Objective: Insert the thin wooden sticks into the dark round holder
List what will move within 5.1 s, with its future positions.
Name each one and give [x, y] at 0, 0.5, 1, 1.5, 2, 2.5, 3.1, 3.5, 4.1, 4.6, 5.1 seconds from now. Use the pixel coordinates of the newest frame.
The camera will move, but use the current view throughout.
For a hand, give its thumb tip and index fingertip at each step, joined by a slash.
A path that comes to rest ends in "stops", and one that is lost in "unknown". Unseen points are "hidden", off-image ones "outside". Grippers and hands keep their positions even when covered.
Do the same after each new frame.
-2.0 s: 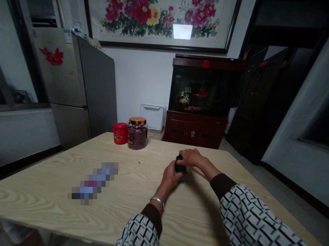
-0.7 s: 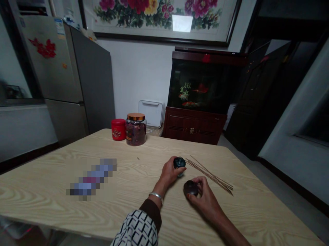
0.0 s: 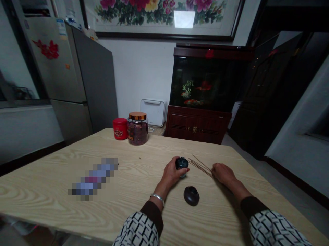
thin wooden stick: [211, 170] [212, 138] [193, 141] stops
thin wooden stick: hidden hidden hidden [210, 173] [215, 144] [206, 136] [188, 140] stops
thin wooden stick: hidden hidden hidden hidden hidden hidden [210, 173] [211, 172] [211, 141] [197, 141] [193, 146]
right hand: [214, 170]/[214, 172] [207, 142]/[208, 143] [188, 150]/[189, 151] [211, 172]/[209, 173] [214, 148]/[213, 146] [201, 140]/[202, 139] [213, 171]/[212, 174] [214, 170]/[213, 173] [207, 143]/[208, 142] [191, 147]/[192, 146] [208, 174]/[208, 175]

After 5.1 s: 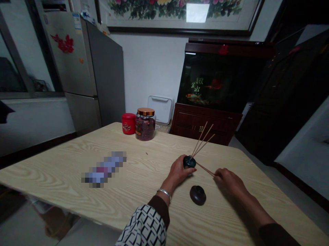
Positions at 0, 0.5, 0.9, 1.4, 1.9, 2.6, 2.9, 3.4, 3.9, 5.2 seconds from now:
thin wooden stick: [216, 176] [217, 175] [225, 154] [217, 140] [200, 142] [201, 142] [201, 142] [201, 142] hidden hidden
thin wooden stick: hidden hidden hidden hidden hidden [224, 183] [223, 183] [225, 143] [217, 138] [204, 142]
right hand: [218, 176]/[217, 177] [218, 176]/[218, 179] [225, 153]/[224, 153] [214, 142]/[215, 142] [196, 154]/[196, 156] [226, 182]/[225, 184] [226, 182]/[225, 185] [218, 149]/[220, 149] [204, 146]/[206, 147] [222, 180]/[222, 182]

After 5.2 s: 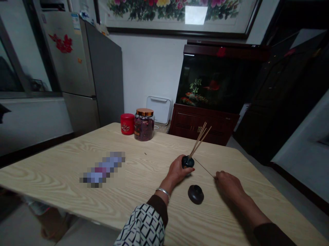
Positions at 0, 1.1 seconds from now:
thin wooden stick: [216, 179] [210, 136]
right hand: [219, 179]/[218, 181] [202, 145]/[202, 144]

